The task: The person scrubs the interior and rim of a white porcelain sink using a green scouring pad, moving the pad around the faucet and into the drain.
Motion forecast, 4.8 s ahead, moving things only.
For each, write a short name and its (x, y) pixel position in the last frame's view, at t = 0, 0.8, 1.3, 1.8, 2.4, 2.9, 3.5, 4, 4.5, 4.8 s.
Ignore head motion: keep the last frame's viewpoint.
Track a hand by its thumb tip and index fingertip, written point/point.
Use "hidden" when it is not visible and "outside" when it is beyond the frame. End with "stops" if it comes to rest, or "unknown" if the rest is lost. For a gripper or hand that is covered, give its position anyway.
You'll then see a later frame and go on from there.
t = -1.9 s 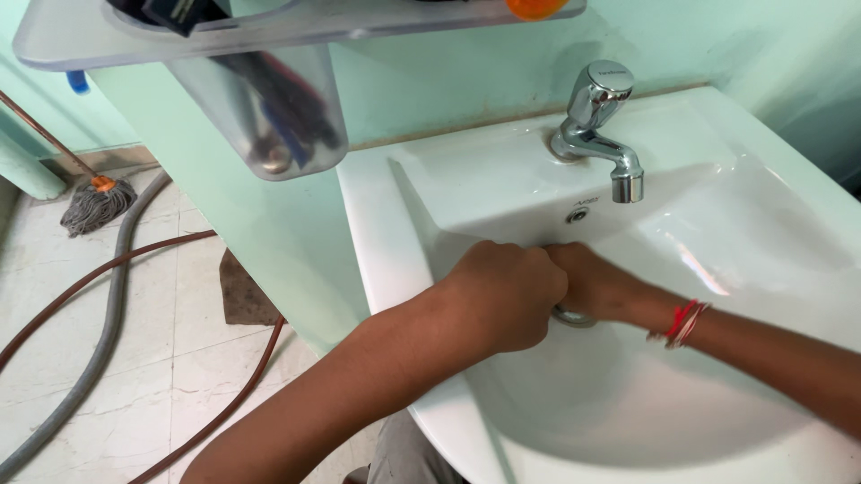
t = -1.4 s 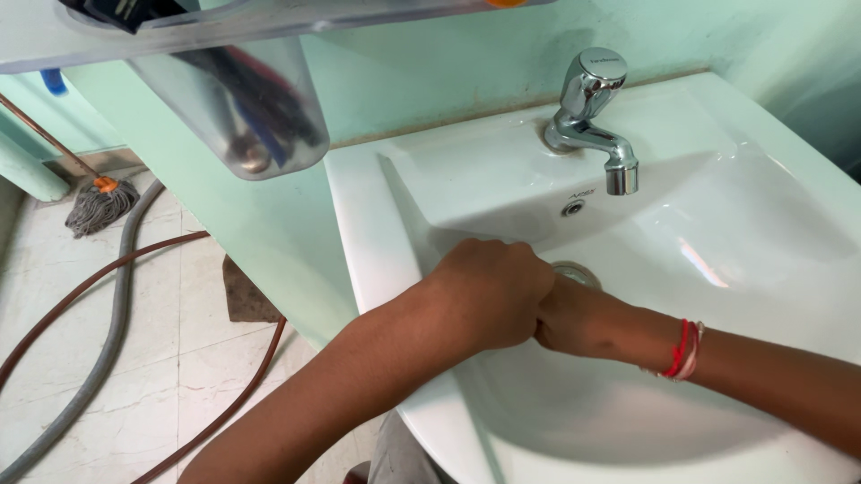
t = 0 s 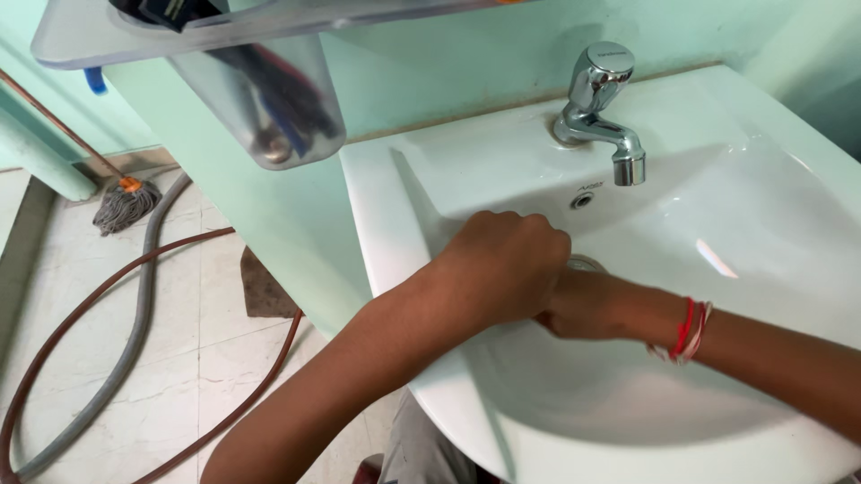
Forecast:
green scouring pad: hidden (519, 160) (485, 116) (508, 114) (539, 110) (506, 116) (386, 227) (377, 293) (513, 425) (587, 423)
left hand: (527, 288)/(524, 275) (472, 170)/(474, 155) (484, 183)/(494, 161) (500, 161)/(513, 131) (502, 144)/(511, 141) (477, 123)/(486, 114) (391, 115)/(409, 150) (402, 150)/(406, 166) (397, 171)/(409, 164) (408, 174)/(420, 166)
right hand: (540, 312)/(522, 308) (562, 204)/(513, 183) (513, 199)/(506, 191) (491, 219)/(480, 204) (510, 178)/(510, 165) (482, 175)/(474, 162) (456, 243)/(372, 232) (476, 305)/(372, 311) (611, 462)/(571, 466) (621, 456)/(604, 428)

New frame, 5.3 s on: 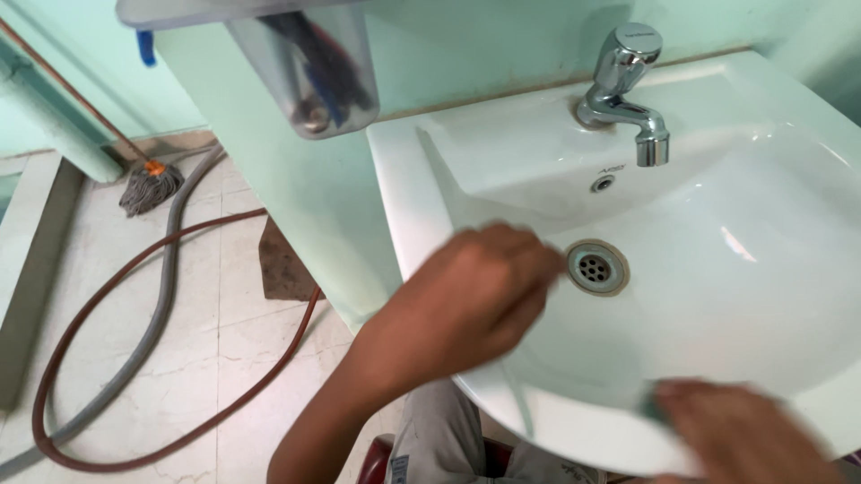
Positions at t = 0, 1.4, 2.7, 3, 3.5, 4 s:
green scouring pad: (655, 402) (856, 373) outside (778, 103) (695, 81) hidden
left hand: (539, 290)/(552, 273) (585, 398)/(595, 378) (760, 470)/(768, 446) outside/(762, 469) (767, 400)/(768, 387) (591, 250)/(604, 231)
right hand: (667, 452)/(682, 387) outside/(823, 377) outside (767, 133)/(791, 95) (690, 105)/(702, 73) (670, 123)/(654, 97)

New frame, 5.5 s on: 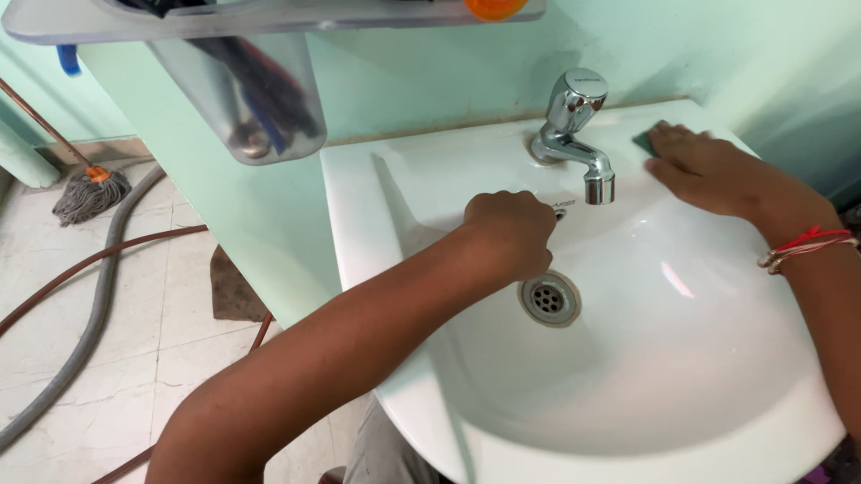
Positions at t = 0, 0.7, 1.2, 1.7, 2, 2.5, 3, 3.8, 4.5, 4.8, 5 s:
green scouring pad: (647, 140) (624, 164) (661, 155) (714, 179) (622, 281) (787, 380) (614, 269) (658, 261) hidden hidden hidden
left hand: (533, 260)/(527, 247) (535, 276)/(530, 256) (524, 278)/(526, 273) (510, 304)/(523, 299) (506, 307)/(518, 302) (510, 305)/(523, 304) (513, 309)/(522, 305) (516, 310)/(523, 308) (498, 328)/(516, 315) (524, 299)/(533, 270) (540, 285)/(542, 265)
right hand: (651, 165)/(644, 139) (629, 207)/(609, 161) (681, 182)/(658, 130) (714, 230)/(697, 195) (662, 312)/(644, 307) (803, 359)/(754, 364) (662, 278)/(618, 270) (716, 273)/(673, 260) (636, 319)/(621, 317) (526, 319)/(512, 316) (522, 323)/(500, 327)

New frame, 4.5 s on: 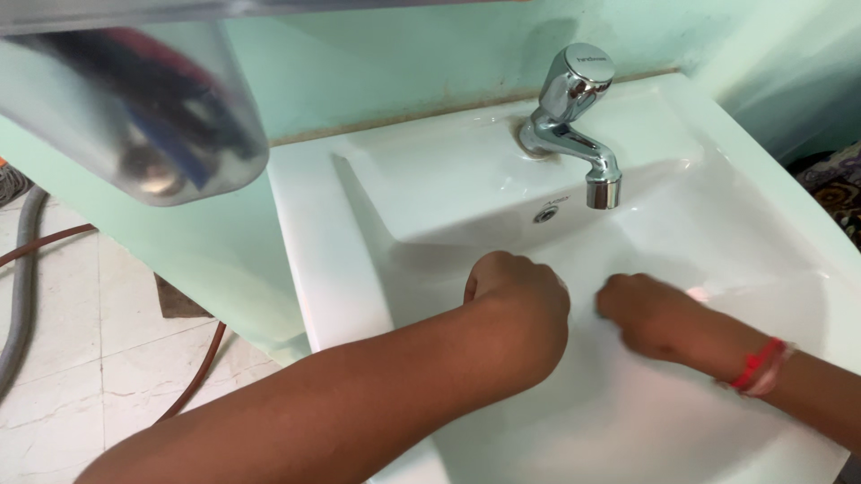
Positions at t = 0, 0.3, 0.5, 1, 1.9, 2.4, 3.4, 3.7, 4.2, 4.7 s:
green scouring pad: hidden hidden hidden hidden hidden hidden hidden (593, 262) (609, 262) (626, 261)
left hand: (494, 363)/(511, 339) (522, 327)/(528, 288) (540, 311)/(539, 282) (541, 295)/(546, 268) (514, 366)/(507, 317) (477, 392)/(491, 343) (471, 393)/(488, 350) (476, 401)/(494, 359) (473, 391)/(494, 355) (602, 105)/(619, 59)
right hand: (630, 320)/(613, 317) (517, 332)/(500, 328) (515, 344)/(491, 348) (526, 341)/(503, 352) (589, 398)/(554, 395) (597, 362)/(565, 377) (723, 322)/(675, 329) (652, 269)/(590, 260) (835, 333)/(791, 341) (677, 253)/(631, 252)

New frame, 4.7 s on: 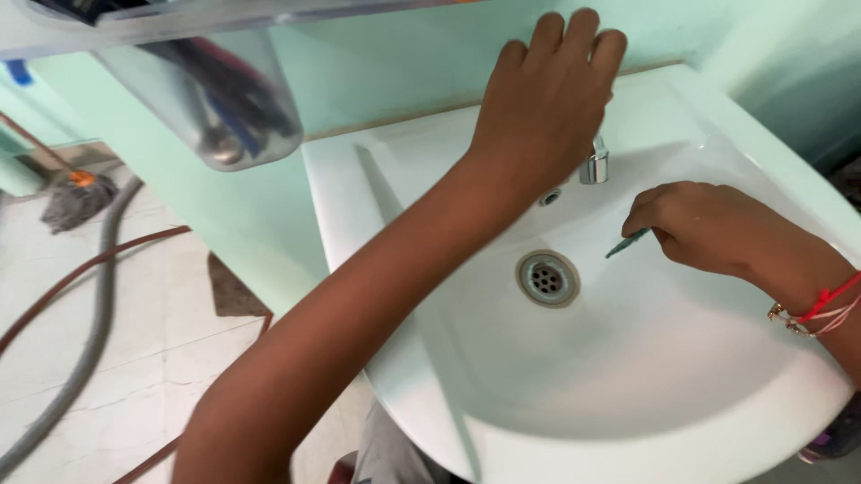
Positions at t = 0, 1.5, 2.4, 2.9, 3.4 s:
green scouring pad: (627, 242) (536, 259) (575, 327) (493, 266) (523, 289)
left hand: (587, 98)/(593, 59) (588, 91)/(584, 53) (588, 94)/(581, 53) (585, 93)/(578, 50) (586, 88)/(579, 42)
right hand: (673, 231)/(632, 234) (540, 248)/(520, 245) (580, 316)/(567, 320) (524, 284)/(503, 273) (559, 320)/(536, 323)

